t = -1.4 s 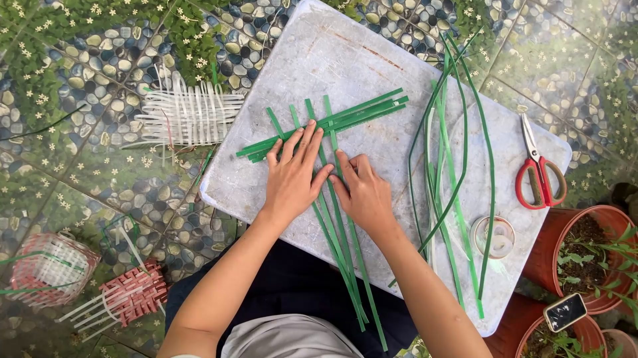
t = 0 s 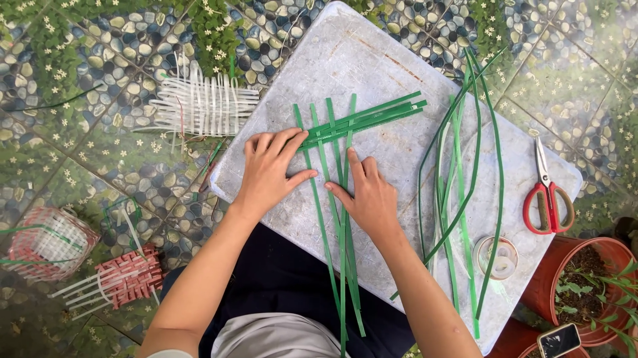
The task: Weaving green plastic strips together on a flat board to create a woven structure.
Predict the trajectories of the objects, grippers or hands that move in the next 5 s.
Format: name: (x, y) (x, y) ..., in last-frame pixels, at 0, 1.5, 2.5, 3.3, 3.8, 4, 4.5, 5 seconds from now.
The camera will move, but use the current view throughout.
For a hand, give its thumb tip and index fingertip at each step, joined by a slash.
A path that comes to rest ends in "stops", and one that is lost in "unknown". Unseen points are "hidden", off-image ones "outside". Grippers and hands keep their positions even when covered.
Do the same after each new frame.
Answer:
single green plastic strip: (474, 184) (474, 184) (474, 184) (474, 184) (474, 184) (474, 184) (465, 220) (481, 208)
right hand: (324, 185)/(350, 152) (346, 188)/(353, 150) (365, 176)/(362, 150) (360, 177)/(361, 151) (359, 181)/(363, 151) (426, 197)/(446, 174) (440, 213)/(468, 200) (468, 220)/(485, 205)

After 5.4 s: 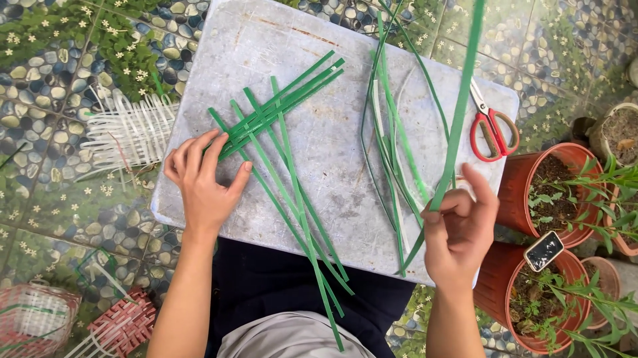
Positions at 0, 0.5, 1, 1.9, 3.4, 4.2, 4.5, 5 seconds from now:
single green plastic strip: (445, 181) (304, 262) (305, 318) (333, 287) (350, 215) (345, 212) (333, 212) (334, 212)
left hand: (251, 160)/(227, 138) (247, 295)/(298, 215) outside/(365, 348) (303, 337)/(310, 306) (304, 151)/(284, 119) (302, 143)/(285, 125) (297, 139)/(285, 107) (288, 141)/(277, 125)
right hand: (431, 212)/(469, 171) (335, 297)/(329, 283) (326, 344)/(305, 328) (344, 341)/outside (332, 231)/(342, 196) (331, 222)/(341, 194) (321, 224)/(329, 197) (328, 224)/(335, 198)

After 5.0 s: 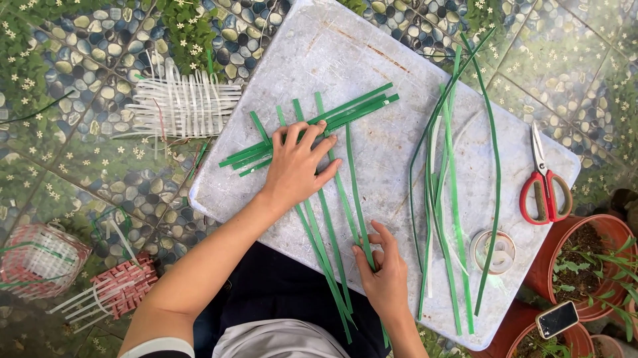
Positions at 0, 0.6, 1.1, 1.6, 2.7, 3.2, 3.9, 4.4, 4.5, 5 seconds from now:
single green plastic strip: (365, 239) (360, 242) (369, 242) (388, 242) (377, 229) (390, 228) (381, 219) (387, 219) stops
left hand: (340, 159)/(333, 140) (338, 162)/(328, 151) (341, 162)/(333, 124) (342, 154)/(336, 120) (341, 136)/(342, 127) (338, 137)/(342, 128) (335, 137)/(352, 120) (338, 137)/(353, 120) (340, 137)/(352, 118) (343, 135)/(356, 115)
right hand: (357, 251)/(371, 226) (345, 252)/(358, 222) (361, 246)/(373, 218) (386, 241)/(391, 215) (378, 235)/(376, 205) (391, 237)/(392, 209) (381, 204)/(366, 198) (382, 156)/(368, 153) (387, 137)/(375, 129) (391, 132)/(386, 118)

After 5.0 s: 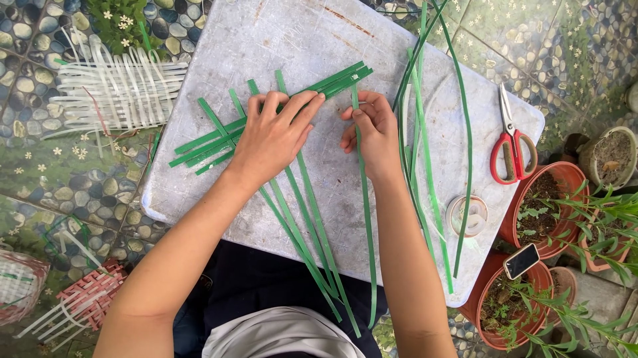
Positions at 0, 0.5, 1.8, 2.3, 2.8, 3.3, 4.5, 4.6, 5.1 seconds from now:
woven green strip lattice: (274, 145) (273, 145) (274, 148) (278, 148) (277, 144) (282, 144) (283, 150) (282, 151) (289, 150)
single green plastic strip: (367, 205) (367, 206) (356, 208) (370, 208) (364, 199) (356, 203) (347, 201) (346, 201) (342, 215)
left hand: (308, 123)/(320, 99) (308, 123)/(318, 99) (308, 125)/(319, 103) (312, 125)/(321, 102) (313, 129)/(321, 107) (317, 127)/(325, 105) (317, 128)/(327, 110) (318, 129)/(326, 109) (323, 132)/(325, 106)
right hand: (360, 112)/(353, 97) (357, 118)/(350, 106) (360, 114)/(361, 106) (349, 113)/(349, 106) (340, 109)/(338, 109) (330, 143)/(334, 109) (329, 168)/(328, 146) (328, 169)/(327, 147) (323, 176)/(329, 152)

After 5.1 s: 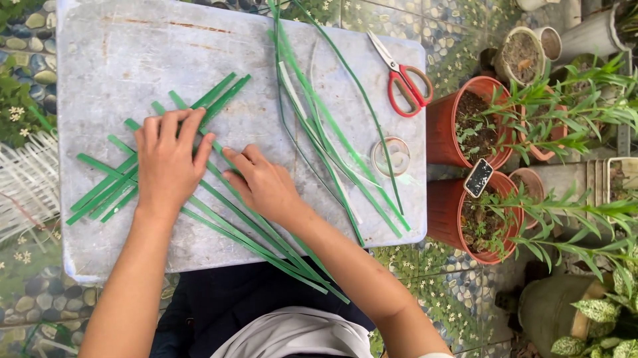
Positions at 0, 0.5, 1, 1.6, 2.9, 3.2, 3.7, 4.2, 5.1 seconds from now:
woven green strip lattice: (184, 164) (187, 168) (173, 160) (169, 144) (164, 152) (164, 152) (170, 153) stops
single green plastic strip: (264, 202) (262, 205) (247, 188) (247, 172) (244, 177) (240, 176) (244, 178) (246, 179) (239, 180)
left hand: (212, 135)/(201, 111) (127, 177)/(133, 157) (193, 196)/(149, 177) (199, 181)/(161, 157) (141, 180)/(112, 159) (136, 179)/(112, 161) (130, 179)/(112, 157) (193, 181)/(128, 162) (194, 183)/(131, 159)
right hand: (229, 174)/(225, 151) (213, 199)/(225, 155) (195, 179)/(208, 137) (221, 143)/(206, 123) (154, 138)/(136, 108) (155, 134)/(140, 112) (155, 130)/(145, 112) (160, 128)/(148, 112) (161, 139)/(154, 139)

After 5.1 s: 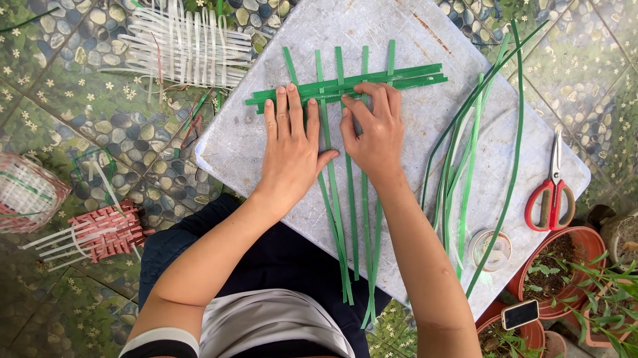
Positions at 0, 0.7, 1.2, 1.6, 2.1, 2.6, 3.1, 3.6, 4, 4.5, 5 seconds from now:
right hand: (350, 106)/(344, 101) (338, 107)/(346, 95) (339, 103)/(352, 99) (334, 107)/(351, 98) (366, 94)/(382, 86) (357, 100)/(374, 96) (348, 98)/(365, 90) (352, 99)/(367, 89) (349, 99)/(361, 92) (373, 90)/(393, 74) (360, 83)/(431, 61)

